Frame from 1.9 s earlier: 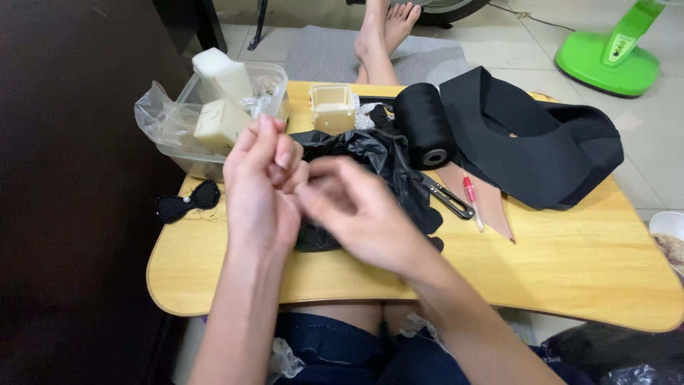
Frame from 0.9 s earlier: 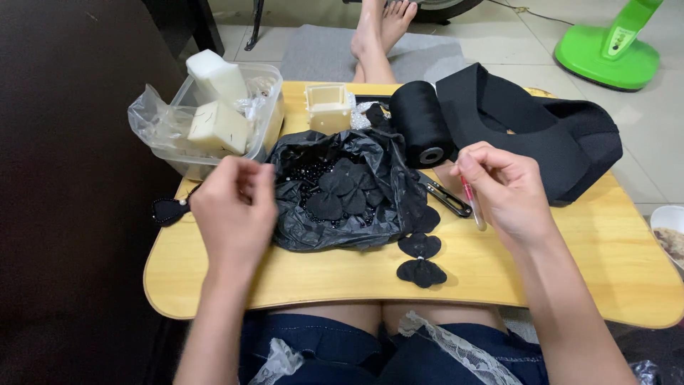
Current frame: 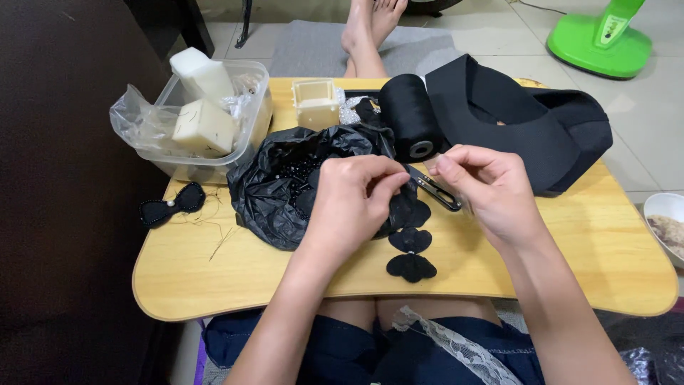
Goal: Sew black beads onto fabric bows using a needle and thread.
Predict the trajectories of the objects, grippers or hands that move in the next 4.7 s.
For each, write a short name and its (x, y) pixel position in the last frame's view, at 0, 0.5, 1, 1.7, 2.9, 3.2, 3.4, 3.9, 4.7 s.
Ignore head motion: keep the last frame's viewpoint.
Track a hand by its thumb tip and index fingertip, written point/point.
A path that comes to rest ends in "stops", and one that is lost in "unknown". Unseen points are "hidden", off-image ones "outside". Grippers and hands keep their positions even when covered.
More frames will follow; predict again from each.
sewing needle with black thread: (432, 160) (436, 160) (444, 152) (429, 160) (408, 161) (408, 160) (412, 161) (418, 163) (406, 180)
left hand: (397, 176)/(409, 178) (374, 180)/(385, 187) (369, 185)/(366, 175) (417, 169)/(417, 169) (404, 166)/(412, 165) (411, 167)/(416, 165) (415, 174)/(417, 172) (413, 173)/(416, 170) (400, 185)/(408, 186)
right hand: (436, 163)/(434, 183) (444, 153)/(440, 171) (446, 149)/(445, 166) (434, 151)/(432, 168) (403, 173)/(407, 157) (411, 170)/(412, 154) (416, 165)/(416, 157) (421, 162)/(420, 161) (448, 176)/(452, 169)

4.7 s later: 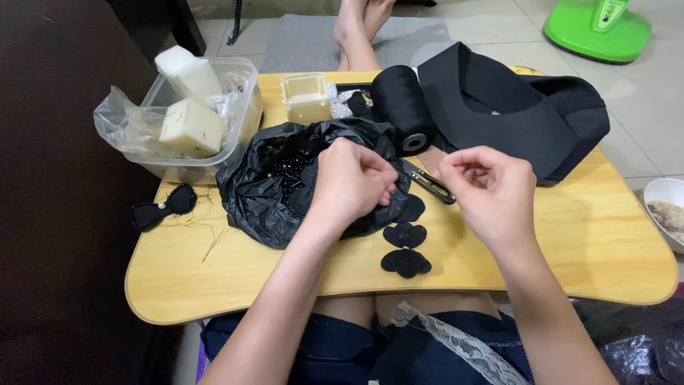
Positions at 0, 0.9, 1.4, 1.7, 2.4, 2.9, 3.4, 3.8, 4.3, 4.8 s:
black thread snips: (431, 185) (426, 193) (418, 191) (419, 192) (443, 182) (413, 195) (413, 194) (447, 159) (433, 168) (427, 169)
sewing needle with black thread: (398, 174) (396, 175) (398, 176) (400, 180) (397, 174) (397, 177) (393, 176) (399, 160) hidden hidden
left hand: (391, 180)/(400, 181) (380, 182)/(389, 178) (386, 183)/(392, 176) (387, 188)/(394, 180) (384, 184)/(392, 175) (384, 183)/(392, 176) (381, 184)/(387, 176) (385, 163)/(393, 161) (278, 191)/(265, 195) (245, 170)/(248, 175)
right hand: (439, 169)/(443, 163) (423, 175)/(415, 206) (411, 165)/(406, 203) (412, 167)/(409, 206) (434, 154)/(425, 186) (408, 166)/(404, 203) (408, 165)/(398, 200) (435, 163)/(444, 154) (436, 166)/(436, 161) (434, 174)/(431, 174)

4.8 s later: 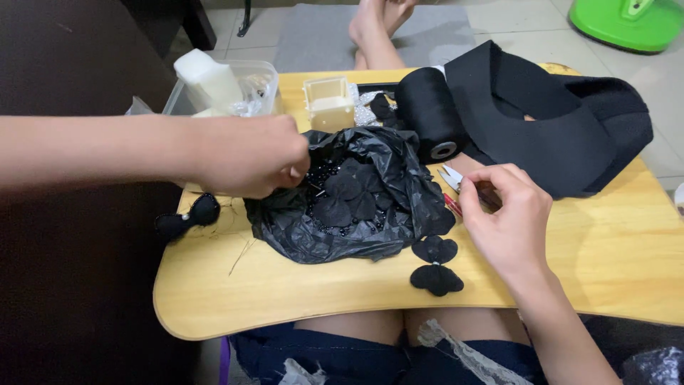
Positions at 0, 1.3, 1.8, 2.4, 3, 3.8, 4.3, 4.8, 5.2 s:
black thread snips: (466, 186) (459, 196) (479, 226) stops
sewing needle with black thread: hidden hidden (413, 170) (509, 126) (537, 125) (533, 111) (418, 136) (351, 192) (354, 192)
left hand: (273, 182)/(275, 187) (242, 228)/(241, 241) (407, 187)/(428, 191) (278, 113)/(286, 114) (185, 171)/(189, 161) (156, 203)/(162, 197) (204, 189)/(209, 181) (308, 186)/(310, 178) (346, 200)/(349, 191)
right hand: (468, 185)/(465, 185) (466, 192)/(465, 187) (412, 189)/(396, 148) (509, 123)/(501, 148) (537, 125)/(522, 143) (536, 108)/(514, 131) (422, 150)/(414, 153) (355, 190)/(349, 188) (347, 201)/(347, 174)

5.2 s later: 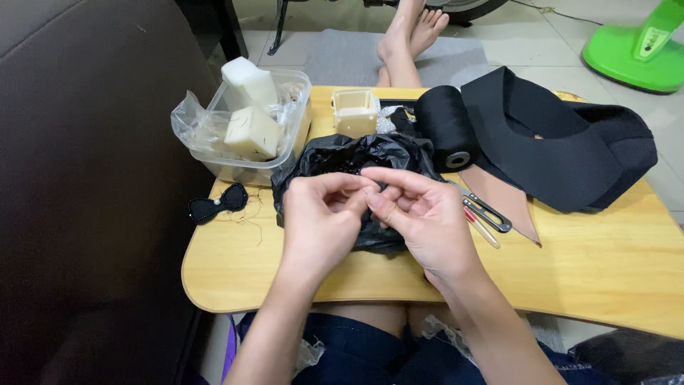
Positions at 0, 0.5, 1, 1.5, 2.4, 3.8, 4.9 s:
sewing needle with black thread: (374, 188) (382, 182) (391, 185) (392, 182) (390, 180) (420, 182) (409, 199)
left hand: (366, 195)/(370, 187) (374, 194)/(378, 186) (379, 196)/(386, 188) (368, 188)/(375, 180) (385, 186)/(386, 176) (407, 200)/(404, 211) (394, 177)/(393, 187)
right hand: (368, 195)/(369, 172) (381, 182)/(384, 173) (396, 181)/(394, 182) (395, 178)/(391, 181) (392, 182)/(390, 170) (423, 175)/(422, 184) (408, 192)/(408, 201)

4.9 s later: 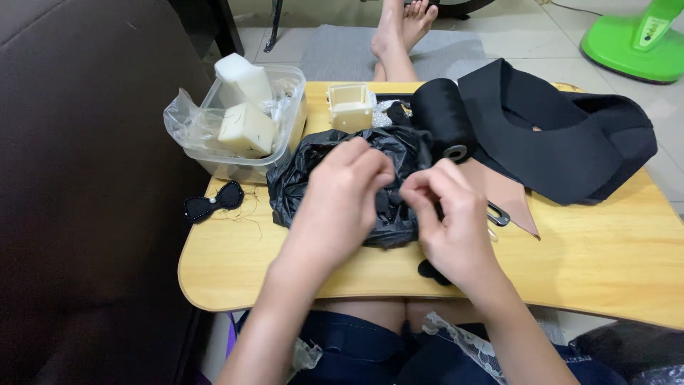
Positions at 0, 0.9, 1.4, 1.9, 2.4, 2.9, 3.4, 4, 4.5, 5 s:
sewing needle with black thread: (403, 192) (410, 186) (396, 188) (405, 190) (431, 161) (487, 138) (462, 148) (443, 156) (450, 144) (483, 123)
left hand: (387, 171)/(387, 181) (396, 187)/(394, 199) (361, 181)/(360, 190) (385, 181)/(382, 196) (375, 186)/(372, 196) (318, 191)/(327, 191) (275, 156)/(299, 151) (259, 189)/(269, 193) (277, 190)/(283, 198) (298, 195)/(312, 208)
right hand: (403, 186)/(402, 194) (414, 183)/(412, 189) (398, 184)/(391, 191) (408, 190)/(405, 198) (430, 172)/(432, 164) (487, 141)/(479, 145) (458, 159)/(458, 156) (439, 164)/(436, 162) (447, 152)/(442, 152) (479, 130)/(477, 131)

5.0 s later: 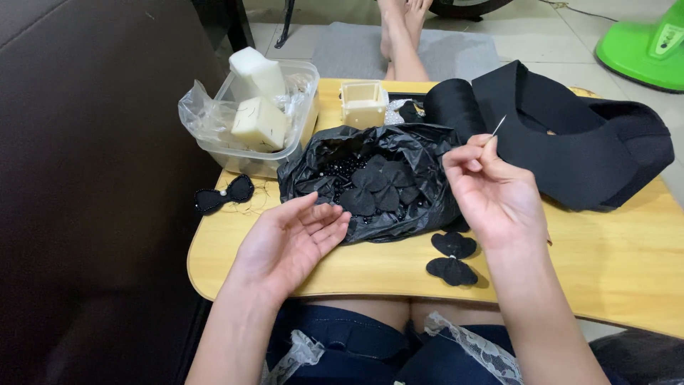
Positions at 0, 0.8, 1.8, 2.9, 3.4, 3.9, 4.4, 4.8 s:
sewing needle with black thread: (498, 127) (413, 163) (404, 163) (572, 115) (611, 135) (599, 117) (389, 174) (387, 189)
left hand: (310, 192)/(324, 205) (408, 176)/(407, 162) (401, 165)/(401, 169) (261, 212)/(259, 208) (244, 226)/(244, 220) (284, 176)/(283, 177) (384, 199)/(386, 189) (377, 199)/(378, 195)
right hand: (494, 134)/(491, 135) (418, 168)/(405, 166) (403, 169)/(407, 157) (572, 113)/(556, 121) (605, 133)/(593, 141) (601, 114)/(577, 125) (392, 189)/(387, 183) (392, 193)/(388, 204)

